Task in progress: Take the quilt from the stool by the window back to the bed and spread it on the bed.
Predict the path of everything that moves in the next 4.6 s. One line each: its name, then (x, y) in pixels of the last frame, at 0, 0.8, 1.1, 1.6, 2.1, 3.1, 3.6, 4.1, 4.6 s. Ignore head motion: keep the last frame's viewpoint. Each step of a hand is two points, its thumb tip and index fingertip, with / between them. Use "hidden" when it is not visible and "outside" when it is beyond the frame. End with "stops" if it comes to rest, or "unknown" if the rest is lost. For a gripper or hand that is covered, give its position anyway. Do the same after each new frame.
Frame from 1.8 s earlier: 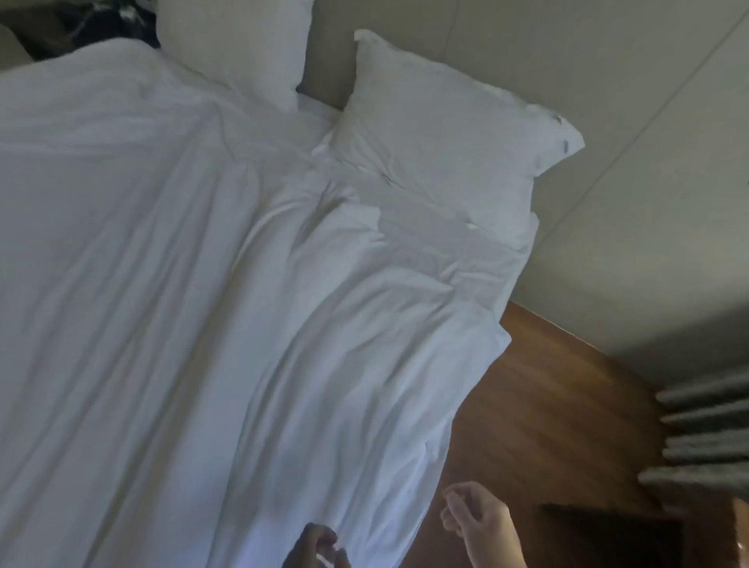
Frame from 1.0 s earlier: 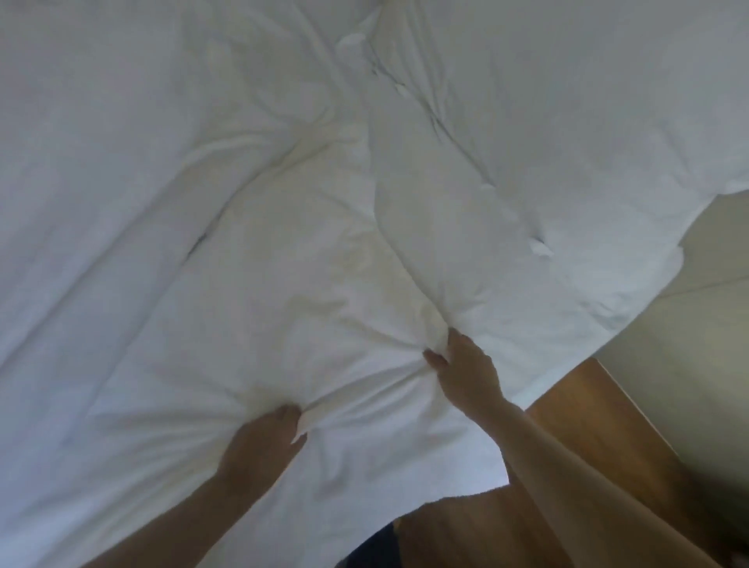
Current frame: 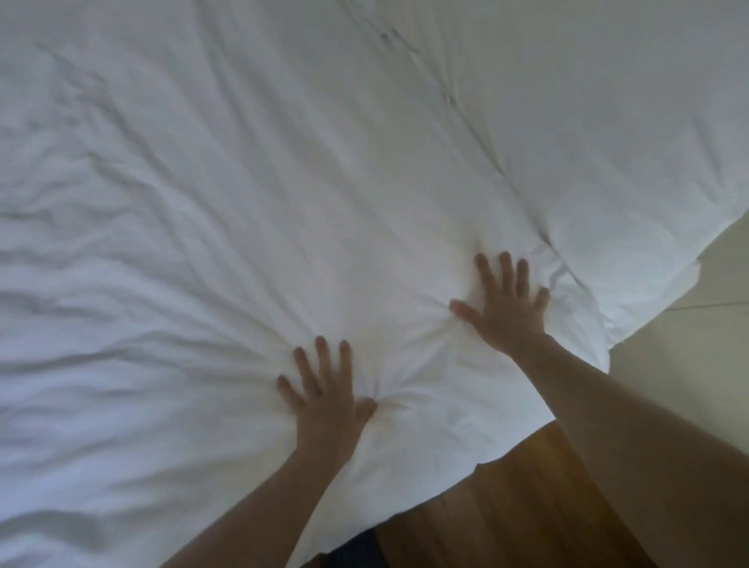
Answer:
white quilt: (222, 258) (39, 420) outside outside outside outside outside outside outside
left hand: (375, 404)/(338, 351) outside outside outside outside outside outside outside outside
right hand: (456, 302)/(486, 258) outside/(161, 546) outside outside outside outside outside outside outside

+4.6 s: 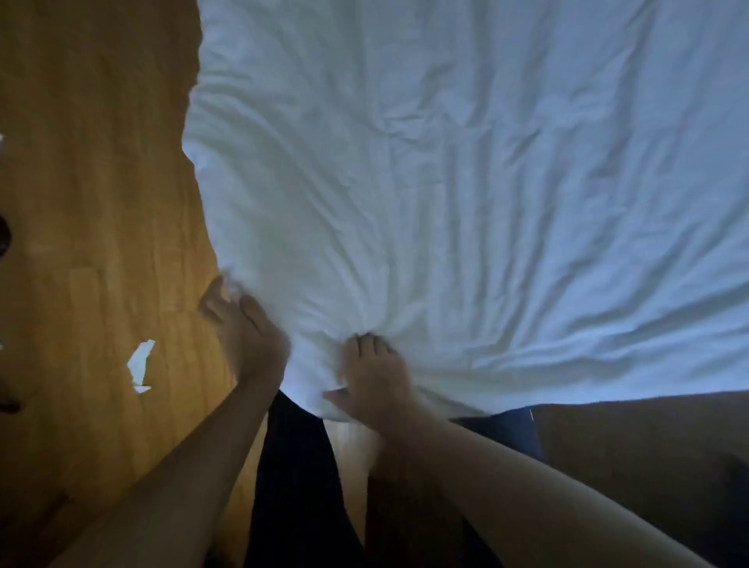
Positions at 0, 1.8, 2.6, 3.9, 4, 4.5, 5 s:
white quilt: (480, 187) (352, 218) (380, 196) (430, 62) (436, 73) (440, 61) (408, 4)
left hand: (244, 302)/(227, 283) (198, 272)/(225, 272) (258, 262)/(244, 271) (218, 139)/(208, 159) (212, 117)/(207, 113) (235, 64)/(257, 66) outside
right hand: (331, 406)/(359, 352) (276, 443)/(266, 420) (286, 382)/(287, 385) (274, 215)/(283, 210) (271, 181)/(283, 199) (289, 136)/(305, 134) (271, 87)/(250, 91)

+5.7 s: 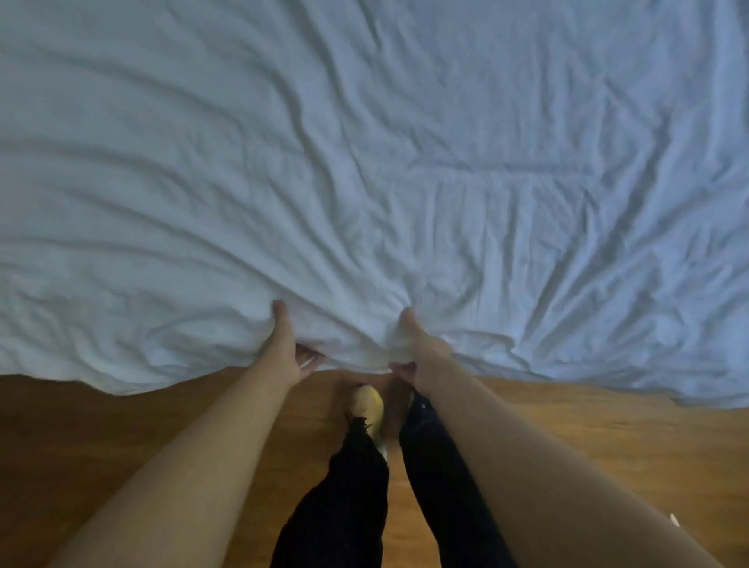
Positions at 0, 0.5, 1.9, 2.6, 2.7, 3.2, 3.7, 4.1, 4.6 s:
white quilt: (374, 182) (292, 193) (94, 190) outside outside outside outside outside outside
left hand: (284, 296)/(301, 329) (264, 357)/(274, 372) (4, 300)/(27, 317) outside outside outside outside outside outside
right hand: (401, 307)/(408, 335) (371, 341)/(373, 362) (126, 304)/(138, 331) outside outside outside outside outside outside

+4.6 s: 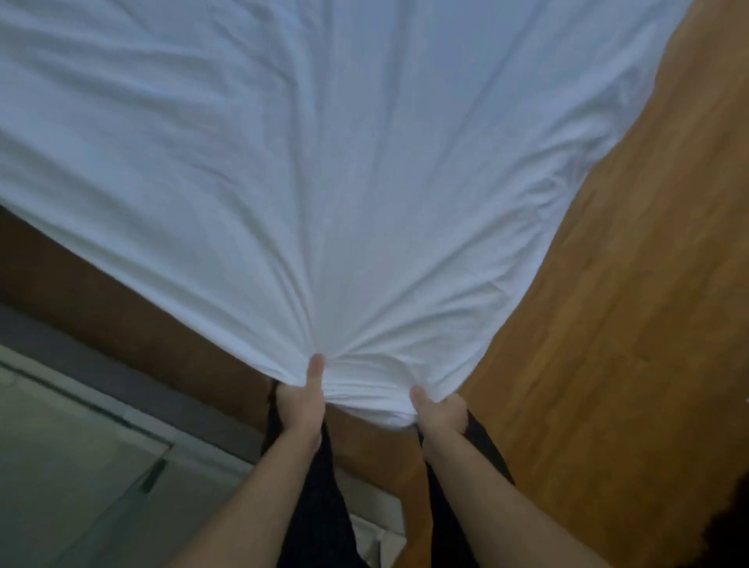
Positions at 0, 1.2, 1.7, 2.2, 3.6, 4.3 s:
white quilt: (351, 164) (218, 89) (113, 52) outside outside outside
left hand: (320, 355)/(313, 366) (119, 203)/(135, 228) (22, 231)/(8, 244) outside outside outside
right hand: (415, 387)/(427, 392) (200, 264)/(201, 296) (150, 261)/(168, 291) (49, 145)/(74, 177) outside outside

